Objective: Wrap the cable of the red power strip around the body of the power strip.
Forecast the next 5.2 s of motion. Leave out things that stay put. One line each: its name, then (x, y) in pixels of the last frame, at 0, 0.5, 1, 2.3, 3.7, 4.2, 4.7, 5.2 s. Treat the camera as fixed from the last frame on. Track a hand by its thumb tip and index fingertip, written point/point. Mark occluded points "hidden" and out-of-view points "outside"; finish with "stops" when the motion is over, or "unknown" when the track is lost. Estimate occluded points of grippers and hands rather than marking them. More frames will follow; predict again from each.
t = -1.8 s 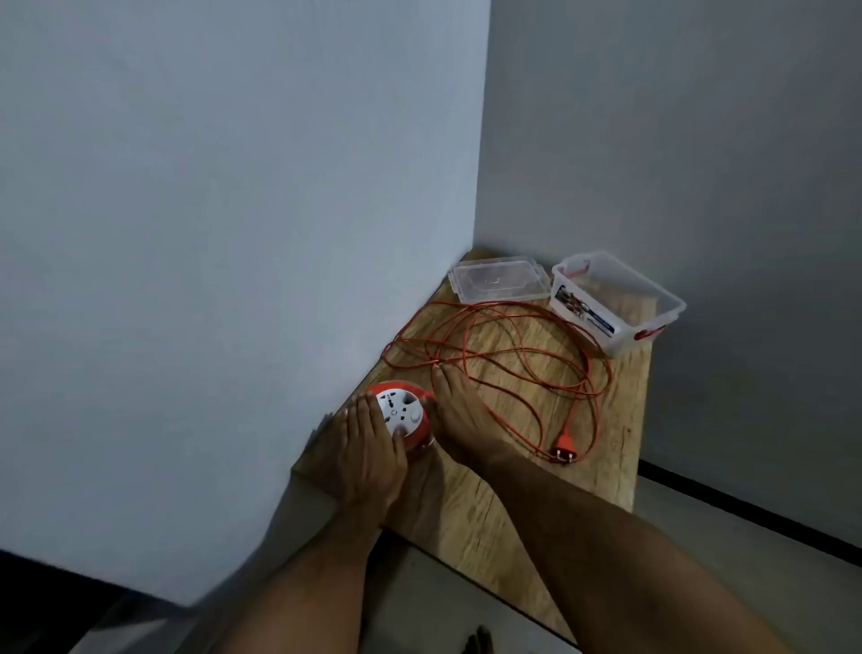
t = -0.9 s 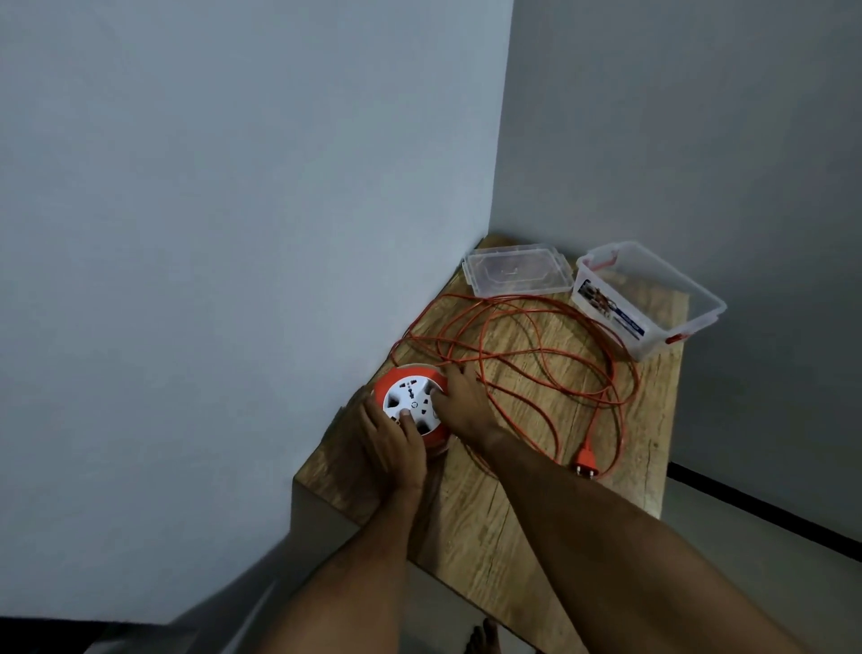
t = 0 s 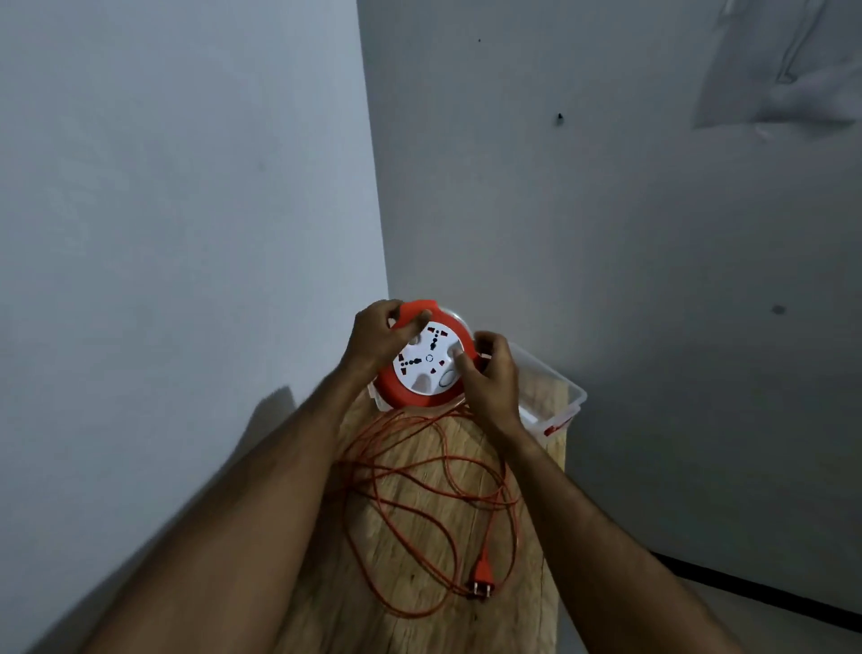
round red and white power strip reel with cable: (428, 357) (415, 331) (436, 334) (445, 328) (454, 316) (459, 322) (465, 327) (460, 319)
left hand: (427, 312)/(412, 321) (445, 285)/(423, 301) (474, 290)/(459, 294) (478, 282)/(460, 293) (476, 266)/(456, 283) (488, 275)/(469, 284) (489, 279)/(470, 288) (480, 268)/(463, 289)
right hand: (455, 344)/(472, 335) (423, 338)/(448, 309) (421, 352)/(445, 314) (461, 362)/(432, 320) (459, 357)/(453, 304) (445, 338)/(463, 302) (473, 299)/(491, 337) (451, 336)/(474, 310)

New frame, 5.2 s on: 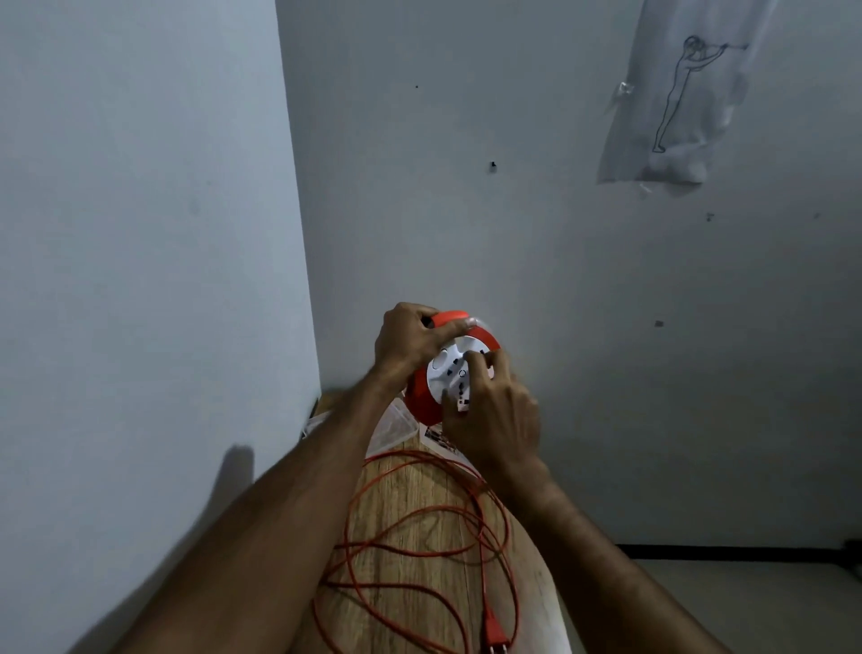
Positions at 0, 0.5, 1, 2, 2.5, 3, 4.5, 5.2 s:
round red and white power strip reel with cable: (458, 371) (455, 376) (458, 383) (458, 380) (461, 385) (460, 379) (457, 392) (462, 389)
left hand: (472, 316)/(448, 337) (475, 323)/(450, 341) (482, 332)/(453, 346) (484, 330)/(457, 341) (481, 334)/(456, 349) (474, 328)/(447, 352) (473, 342)/(451, 358) (484, 341)/(451, 363)
right hand: (450, 390)/(471, 360) (432, 370)/(461, 348) (465, 350)/(477, 391) (449, 414)/(449, 364) (459, 357)/(466, 384) (456, 403)/(464, 366) (456, 420)/(444, 390) (440, 393)/(466, 367)

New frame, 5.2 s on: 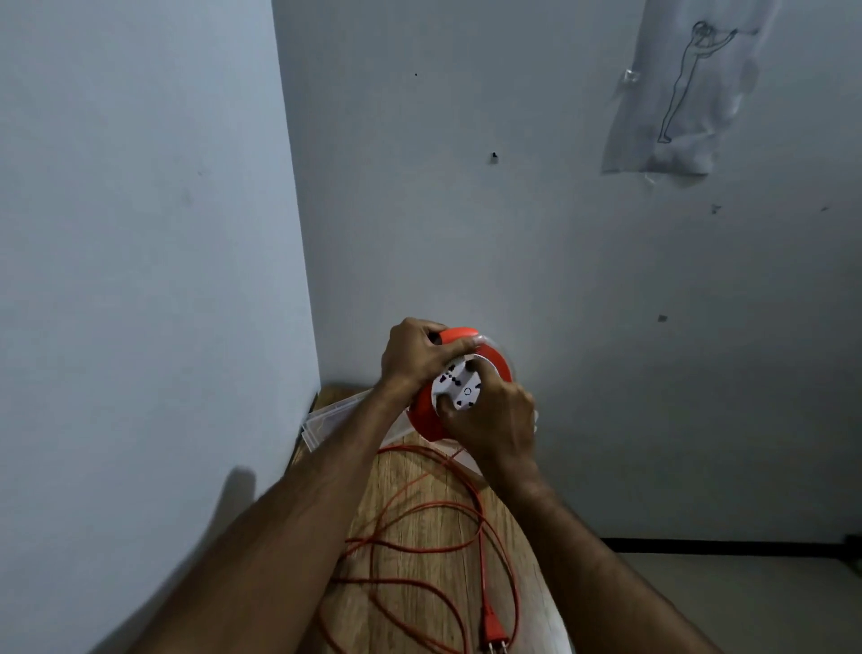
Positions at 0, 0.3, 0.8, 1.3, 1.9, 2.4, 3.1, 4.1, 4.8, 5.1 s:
round red and white power strip reel with cable: (462, 386) (463, 385) (456, 381) (448, 393) (454, 396) (441, 410) (408, 443) (355, 459) (359, 491) (353, 488)
left hand: (484, 337)/(451, 359) (481, 335)/(458, 346) (472, 328)/(450, 344) (488, 346)/(466, 346) (486, 349)/(463, 351) (470, 361)/(445, 374) (442, 394)/(422, 396) (376, 407)/(350, 427) (384, 430)/(351, 453) (374, 428)/(338, 456)
right hand: (440, 389)/(467, 363) (461, 355)/(471, 382) (458, 419)/(446, 381) (443, 420)/(435, 389) (451, 371)/(459, 393) (439, 423)/(439, 404) (426, 471)/(393, 452) (341, 442)/(362, 458) (372, 524)/(353, 479) (339, 507)/(354, 467)

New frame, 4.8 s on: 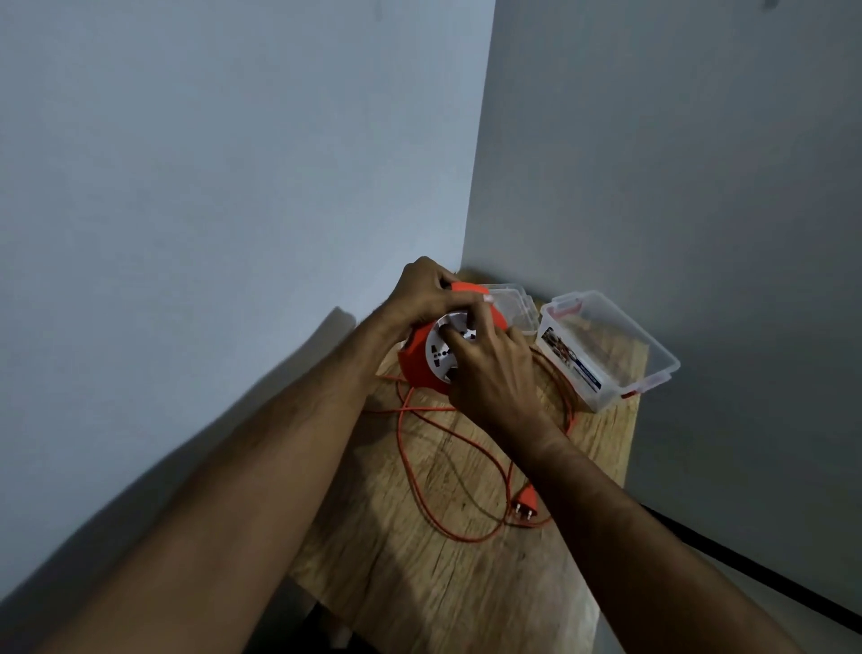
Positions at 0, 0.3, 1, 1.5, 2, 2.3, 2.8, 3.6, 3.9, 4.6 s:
round red and white power strip reel with cable: (454, 341) (450, 337) (428, 333) (455, 330) (467, 325) (467, 322) (468, 313) (475, 320) (475, 318) (468, 318)
left hand: (494, 296)/(459, 310) (485, 292)/(448, 308) (463, 292)/(434, 306) (488, 287)/(458, 300) (492, 278)/(461, 294) (488, 276)/(460, 293) (499, 267)/(462, 285) (501, 273)/(475, 289) (497, 267)/(470, 287) (497, 275)/(464, 292)
right hand: (456, 372)/(452, 328) (433, 345)/(456, 319) (432, 350)/(434, 320) (444, 359)/(453, 316) (446, 304)/(483, 309) (469, 303)/(476, 333) (455, 344)/(473, 298) (477, 293)/(475, 314) (491, 307)/(497, 319) (476, 360)/(454, 332)

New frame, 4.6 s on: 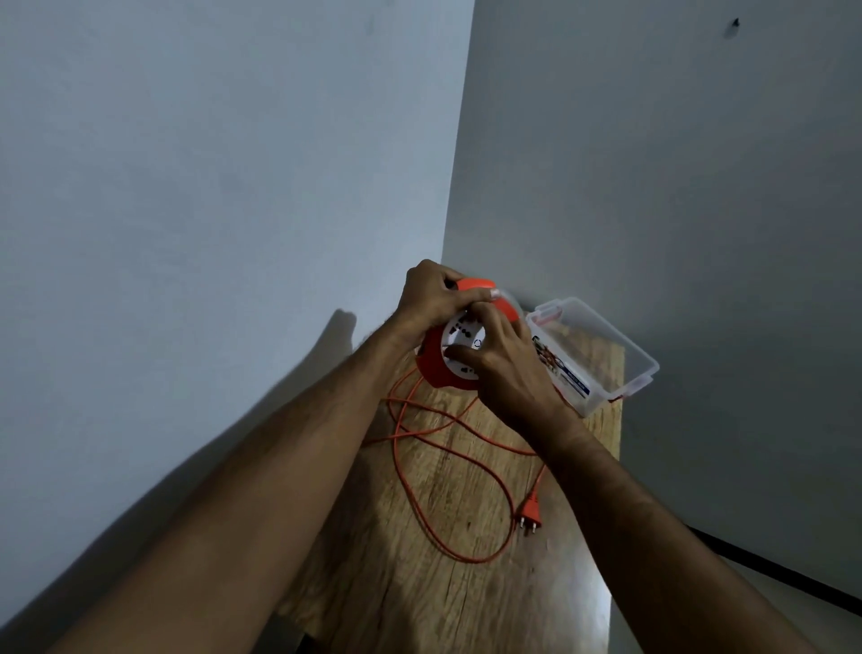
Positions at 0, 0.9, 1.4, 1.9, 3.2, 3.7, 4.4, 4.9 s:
left hand: (498, 293)/(466, 311) (502, 290)/(460, 312) (488, 277)/(463, 296) (501, 291)/(477, 303) (508, 289)/(476, 307) (505, 286)/(481, 296) (496, 281)/(474, 295) (498, 283)/(474, 294)
right hand: (480, 378)/(457, 352) (458, 325)/(494, 317) (472, 366)/(466, 335) (465, 366)/(468, 325) (460, 361)/(484, 309) (466, 313)/(500, 325) (459, 349)/(486, 311) (451, 336)/(480, 312)

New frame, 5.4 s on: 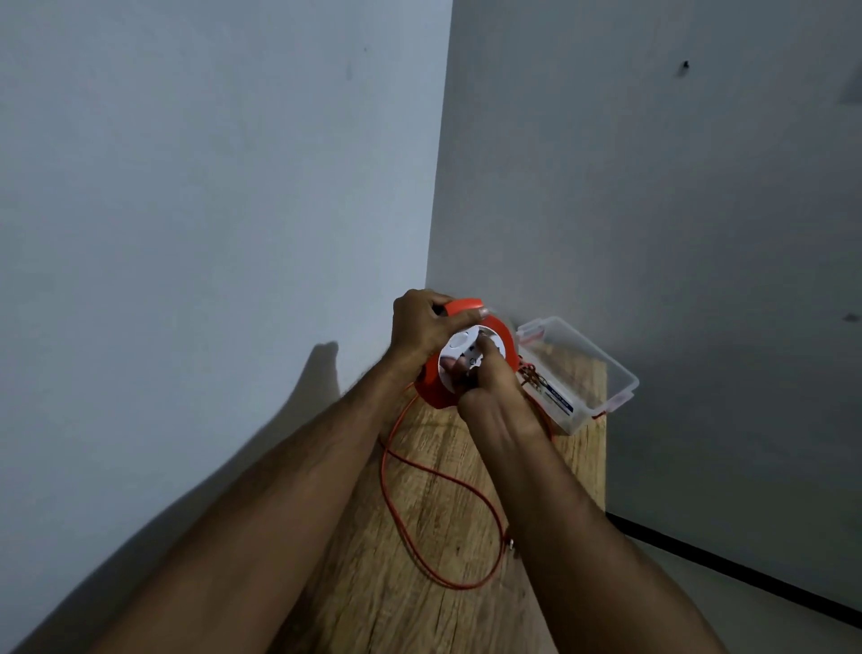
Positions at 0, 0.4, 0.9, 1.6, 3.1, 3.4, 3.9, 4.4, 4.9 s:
round red and white power strip reel with cable: (469, 356) (463, 344) (462, 352) (470, 355) (467, 357) (472, 361) (472, 361) (458, 360) (454, 370)
left hand: (485, 309)/(464, 318) (474, 293)/(455, 305) (483, 304)/(453, 323) (489, 309)/(462, 321) (490, 311)/(462, 326) (495, 314)/(464, 326) (497, 313)/(469, 319) (497, 317)/(460, 326) (503, 335)/(476, 337)
right hand: (478, 328)/(477, 356) (465, 369)/(461, 345) (462, 386)/(450, 349) (458, 333)/(487, 351) (463, 386)/(459, 341) (459, 343)/(495, 343) (473, 349)/(489, 365) (475, 399)/(444, 359) (460, 403)/(442, 368)

